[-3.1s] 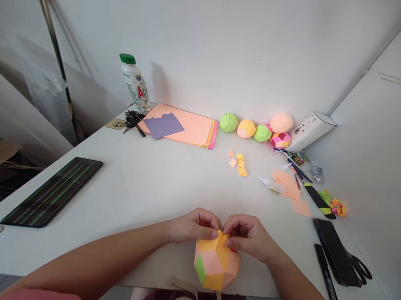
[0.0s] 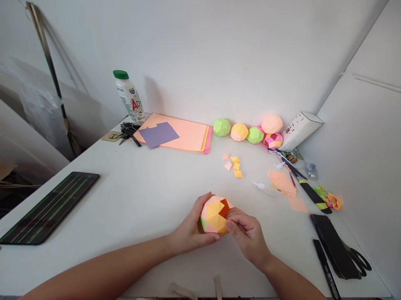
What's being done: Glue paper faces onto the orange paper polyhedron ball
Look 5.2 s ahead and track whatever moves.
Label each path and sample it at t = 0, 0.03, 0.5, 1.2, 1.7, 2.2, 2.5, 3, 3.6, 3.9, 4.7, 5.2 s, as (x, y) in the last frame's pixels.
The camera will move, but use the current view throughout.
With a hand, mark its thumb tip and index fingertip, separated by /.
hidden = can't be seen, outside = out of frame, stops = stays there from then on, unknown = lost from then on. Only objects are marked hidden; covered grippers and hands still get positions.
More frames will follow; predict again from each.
orange and peach paper polyhedron ball: (216, 216) (216, 216) (219, 216) (219, 223) (218, 216) (220, 217) (220, 222) (215, 231) (214, 227) (214, 229) (217, 233) (217, 234)
left hand: (217, 237)/(213, 194) (217, 238)/(213, 194) (219, 239)/(213, 193) (214, 242)/(213, 199) (209, 230)/(210, 193) (215, 232)/(210, 193) (211, 226)/(215, 200) (201, 224)/(218, 212) (201, 217)/(217, 210) (204, 224)/(220, 215) (207, 232)/(217, 229) (205, 234)/(215, 232)
right hand: (228, 222)/(227, 234) (228, 222)/(227, 234) (220, 231)/(224, 240) (249, 230)/(232, 236) (239, 202)/(221, 198) (238, 203)/(225, 199) (233, 205)/(222, 201) (226, 213)/(220, 204) (230, 226)/(225, 210) (223, 242)/(218, 221) (230, 231)/(223, 232) (230, 230)/(222, 230)

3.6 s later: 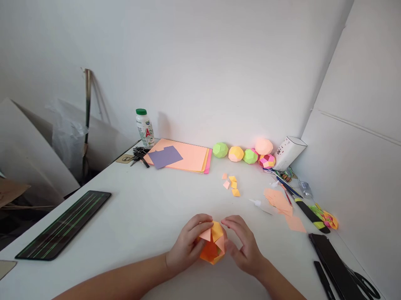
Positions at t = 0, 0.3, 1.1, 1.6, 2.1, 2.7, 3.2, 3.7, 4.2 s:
orange and peach paper polyhedron ball: (212, 242) (212, 244) (215, 248) (214, 249) (217, 227) (211, 223) (215, 225) (217, 227) (213, 248)
left hand: (200, 234)/(215, 225) (203, 241)/(217, 230) (205, 248)/(215, 243) (204, 249)/(213, 246) (218, 263)/(222, 237) (209, 236)/(213, 234) (211, 233)/(215, 235) (214, 240)/(214, 244) (211, 227)/(206, 237)
right hand: (227, 241)/(222, 225) (221, 258)/(216, 233) (227, 246)/(220, 246) (227, 245)/(219, 244) (228, 239)/(223, 232) (228, 234)/(221, 225) (225, 235)/(218, 227) (226, 234)/(220, 235) (264, 210)/(262, 198)

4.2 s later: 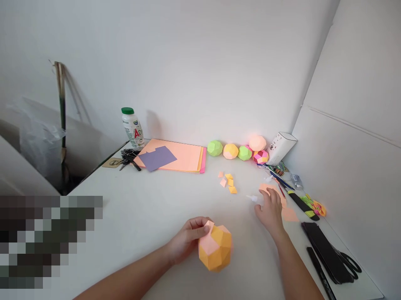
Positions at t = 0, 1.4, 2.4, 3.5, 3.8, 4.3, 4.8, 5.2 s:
small clear glue bottle: (258, 199) (221, 207) (222, 209) (221, 209) (222, 207) (221, 204) (216, 209) (233, 184)
right hand: (260, 205)/(258, 194) (214, 214)/(223, 209) (213, 216)/(223, 211) (212, 215)/(225, 211) (213, 213)/(225, 209) (215, 201)/(224, 203) (215, 192)/(219, 208) (237, 181)/(237, 180)

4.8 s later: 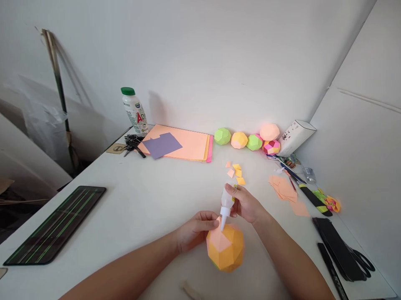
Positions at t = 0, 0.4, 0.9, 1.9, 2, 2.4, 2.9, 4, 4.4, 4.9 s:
small clear glue bottle: (227, 203) (245, 176) (255, 178) (260, 186) stops
left hand: (220, 223)/(220, 228) (218, 226)/(218, 229) (218, 228)/(215, 233) (216, 227)/(213, 232) (217, 228)/(213, 233) (217, 226)/(213, 232) (216, 226)/(214, 231) (217, 227)/(213, 233) stops
right hand: (226, 184)/(229, 201) (251, 174)/(250, 172) (256, 184)/(259, 184) (225, 235)/(222, 226) (225, 235)/(222, 225) (227, 238)/(223, 224) (225, 233)/(224, 226) (225, 229)/(223, 232) (224, 230)/(224, 233) (224, 231)/(225, 234)

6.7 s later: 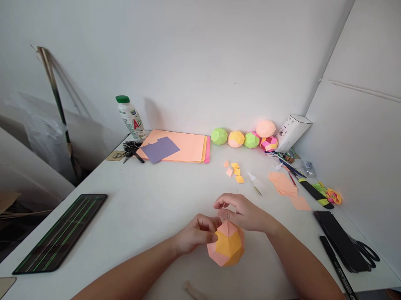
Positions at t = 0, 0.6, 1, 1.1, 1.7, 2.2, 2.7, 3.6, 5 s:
orange and peach paper polyhedron ball: (226, 244) (226, 243) (228, 241) (229, 241) (229, 238) (229, 235) (228, 233) (226, 233) (227, 245)
left hand: (218, 239)/(208, 244) (221, 240)/(219, 241) (224, 242)/(224, 239) (223, 242)/(224, 239) (220, 226)/(217, 234) (219, 224)/(215, 233) (218, 223)/(214, 233) (217, 218)/(216, 231) (219, 232)/(215, 235)
right hand: (218, 212)/(215, 212) (228, 227)/(220, 222) (232, 224)/(222, 226) (233, 224)/(223, 227) (226, 229)/(230, 227) (224, 227)/(229, 226) (223, 226)/(227, 226) (220, 221)/(224, 224) (252, 193)/(247, 185)

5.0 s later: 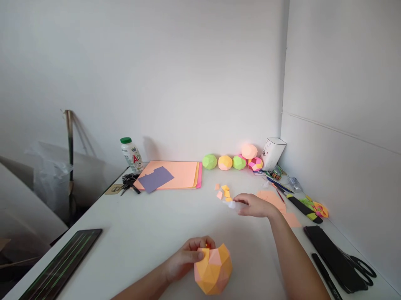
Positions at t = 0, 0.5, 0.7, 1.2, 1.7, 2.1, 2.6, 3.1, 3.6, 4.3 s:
small clear glue bottle: (239, 205) (229, 221) (227, 224) (223, 236) (220, 235) (215, 239) (218, 238) (207, 231) stops
right hand: (239, 213)/(234, 205) (230, 234)/(230, 217) (228, 237)/(227, 220) (228, 253)/(225, 234) (223, 252)/(222, 235) (217, 259)/(218, 239) (222, 252)/(222, 235) (206, 248)/(213, 229) (207, 255)/(213, 233) (208, 250)/(213, 233)

